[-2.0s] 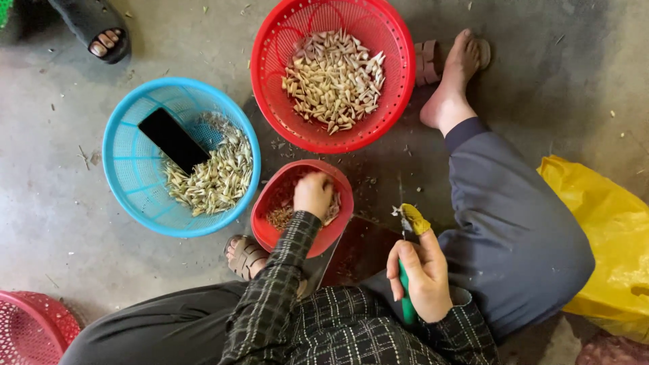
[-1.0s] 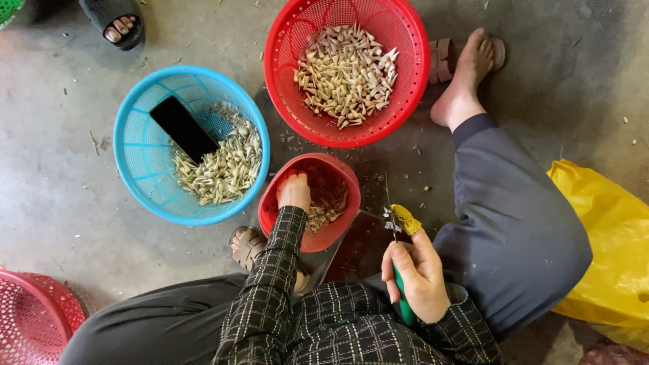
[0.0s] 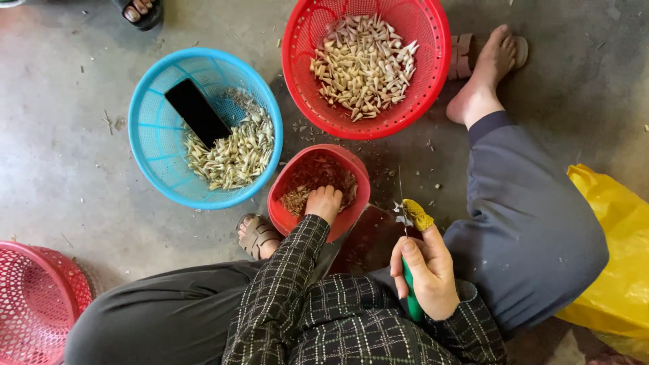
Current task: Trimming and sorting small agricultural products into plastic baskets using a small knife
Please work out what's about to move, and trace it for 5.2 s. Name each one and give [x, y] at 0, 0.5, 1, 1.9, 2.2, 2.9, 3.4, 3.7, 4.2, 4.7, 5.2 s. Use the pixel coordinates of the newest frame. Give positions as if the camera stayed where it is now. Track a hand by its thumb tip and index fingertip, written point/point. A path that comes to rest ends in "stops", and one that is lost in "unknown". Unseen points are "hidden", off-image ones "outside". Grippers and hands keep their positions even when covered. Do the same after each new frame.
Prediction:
small green-handled knife: [407, 243] [403, 243] [404, 243] [374, 272] [379, 269] [382, 260] [386, 256] [379, 248] [357, 258] [358, 264] [367, 264]
pale garlic clove: hidden hidden hidden hidden hidden hidden hidden [252, 153] [336, 222] [338, 227] [339, 231]
left hand: [334, 197]/[333, 195] [350, 198]/[356, 180] [332, 198]/[333, 194] [343, 229]/[344, 224] [336, 247]/[338, 241] [316, 206]/[321, 201] [263, 146]/[262, 147] [258, 152]/[257, 147] [330, 234]/[330, 210] [330, 232]/[338, 216] [331, 238]/[337, 223]
right hand: [407, 243]/[404, 207] [402, 243]/[400, 208] [404, 244]/[398, 210] [384, 255]/[375, 219] [382, 261]/[368, 227] [382, 260]/[370, 226] [385, 262]/[369, 227] [376, 251]/[364, 208] [355, 263]/[342, 214] [359, 273]/[351, 222] [370, 266]/[357, 221]

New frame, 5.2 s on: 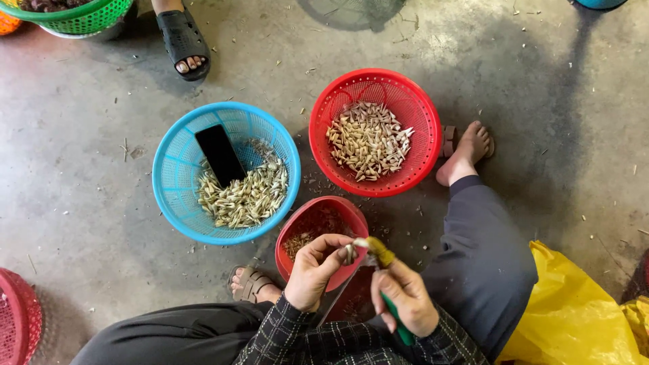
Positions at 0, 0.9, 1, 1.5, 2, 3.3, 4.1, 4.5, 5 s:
small green-handled knife: [379, 276] [395, 264] [398, 265] [386, 276] [359, 286] [360, 281] [361, 279] [366, 277] [370, 280]
pale garlic clove: hidden hidden hidden [249, 182] [337, 248] [342, 255] [340, 256] [345, 254] [346, 254]
left hand: [345, 255]/[350, 243] [273, 170]/[267, 172] [266, 172]/[267, 170] [253, 184]/[242, 173] [333, 258]/[333, 243] [341, 267]/[340, 251] [338, 263]/[338, 251] [343, 264]/[342, 254] [343, 266]/[341, 257]
right hand: [384, 276]/[370, 240] [395, 268]/[390, 232] [397, 268]/[393, 232] [385, 274]/[383, 234] [359, 291]/[351, 250] [361, 288]/[356, 244] [356, 289]/[355, 254] [364, 280]/[360, 243] [371, 277]/[359, 242]

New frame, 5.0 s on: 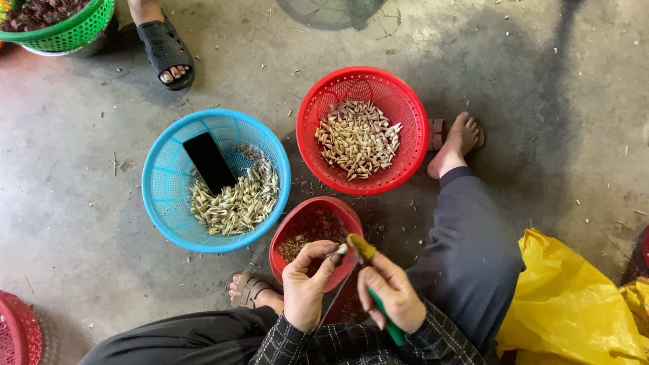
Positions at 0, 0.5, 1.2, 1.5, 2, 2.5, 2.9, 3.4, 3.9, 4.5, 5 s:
left hand: [337, 262]/[336, 253] [328, 257]/[325, 240] [332, 257]/[323, 230] [335, 259]/[329, 235] [337, 259]/[337, 246] [330, 253]/[334, 234] [334, 257]/[317, 223] [335, 260]/[319, 222] [334, 256]/[335, 235] [337, 260]/[338, 248] [337, 257]/[339, 243]
right hand: [366, 271]/[352, 237] [353, 284]/[344, 249] [362, 281]/[353, 239] [359, 278]/[347, 244] [362, 277]/[350, 248] [367, 270]/[357, 236] [357, 282]/[344, 253] [363, 276]/[347, 250] [358, 282]/[345, 253] [362, 280]/[348, 249] [369, 277]/[356, 242]

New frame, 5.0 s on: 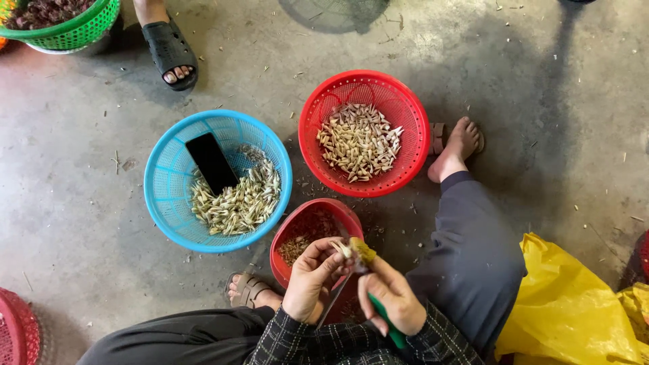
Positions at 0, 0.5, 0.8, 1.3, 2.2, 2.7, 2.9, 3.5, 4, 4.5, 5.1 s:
small green-handled knife: [365, 278] [360, 277] [367, 280] [366, 274] [366, 276] [359, 278] [364, 276] [356, 277] [356, 276] [366, 278] [389, 264]
left hand: [337, 258]/[339, 243] [340, 261]/[339, 251] [342, 264]/[341, 251] [336, 256]/[343, 236] [335, 258]/[340, 254] [343, 264]/[339, 254] [341, 264]/[340, 252] [334, 265]/[337, 251] [337, 267]/[336, 260] [349, 268]/[350, 260] [349, 218]/[353, 196]
right hand: [369, 277]/[356, 242] [366, 280]/[351, 247] [370, 282]/[353, 247] [372, 273]/[352, 250] [373, 273]/[353, 250] [367, 280]/[348, 254] [373, 276]/[352, 254] [361, 284]/[347, 252] [360, 283]/[347, 248] [369, 278]/[359, 251] [390, 260]/[381, 228]

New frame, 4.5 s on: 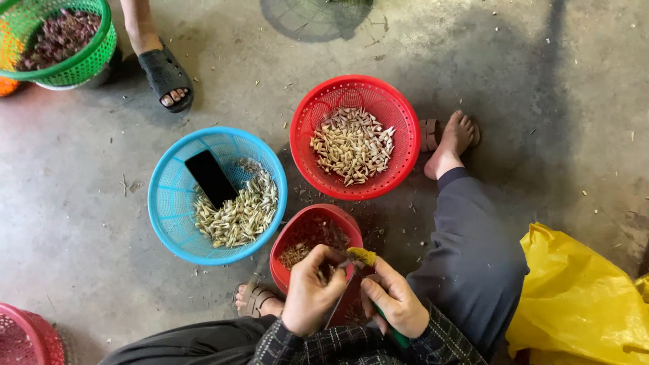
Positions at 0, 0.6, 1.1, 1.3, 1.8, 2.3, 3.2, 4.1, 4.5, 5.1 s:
small green-handled knife: [363, 283] [384, 268] [356, 283] [362, 280] [355, 285] [358, 286] [354, 287] [353, 281] [352, 281] [366, 280]
slender garlic clove: hidden hidden [333, 252] [339, 248] [334, 258] [334, 253] [335, 255] [345, 259] [342, 259] [340, 256]
left hand: [344, 273]/[345, 266] [343, 223]/[347, 201] [321, 248]/[313, 212] [320, 252]/[329, 236] [330, 267]/[328, 254] [322, 258]/[324, 245] [329, 261]/[330, 250] [333, 268]/[337, 258] [331, 268]/[334, 257] [328, 267]/[331, 258]
right hand: [365, 283]/[355, 256] [385, 263]/[375, 232] [358, 285]/[343, 261] [369, 282]/[354, 251] [359, 287]/[344, 254] [359, 292]/[349, 245] [354, 290]/[350, 249] [357, 285]/[348, 250] [355, 287]/[351, 246] [368, 277]/[359, 247]

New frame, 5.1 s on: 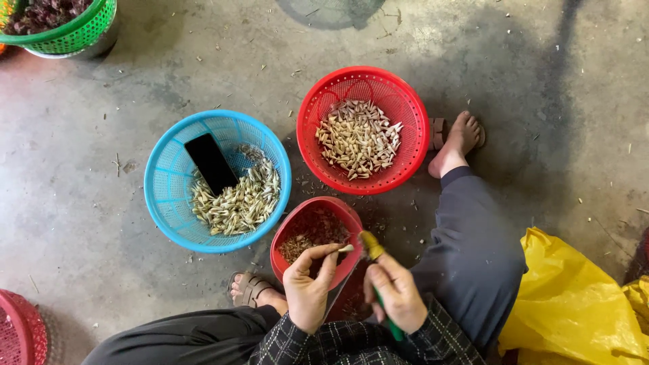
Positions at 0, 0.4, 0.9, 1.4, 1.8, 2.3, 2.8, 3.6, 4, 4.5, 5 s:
small green-handled knife: [370, 274] [357, 271] [363, 271] [358, 275] [358, 277] [371, 269] [364, 275] [383, 254] [369, 255] [369, 266] [359, 273]
unpeeled garlic clove: hidden hidden hidden hidden hidden hidden hidden hidden [275, 180] [294, 235] [323, 243]
left hand: [333, 259]/[336, 250] [336, 260]/[336, 250] [335, 267]/[337, 256] [336, 260]/[332, 254] [340, 261]/[333, 248] [340, 259]/[338, 241] [346, 265]/[343, 249] [257, 178]/[259, 176] [279, 185]/[274, 176] [296, 237]/[296, 227] [323, 245]/[330, 228]
right hand: [372, 271]/[364, 240] [361, 280]/[356, 239] [367, 277]/[355, 240] [362, 280]/[352, 244] [362, 282]/[347, 261] [378, 266]/[366, 237] [369, 282]/[358, 252] [385, 257]/[378, 233] [368, 255]/[356, 224] [375, 264]/[357, 242] [361, 278]/[350, 249]

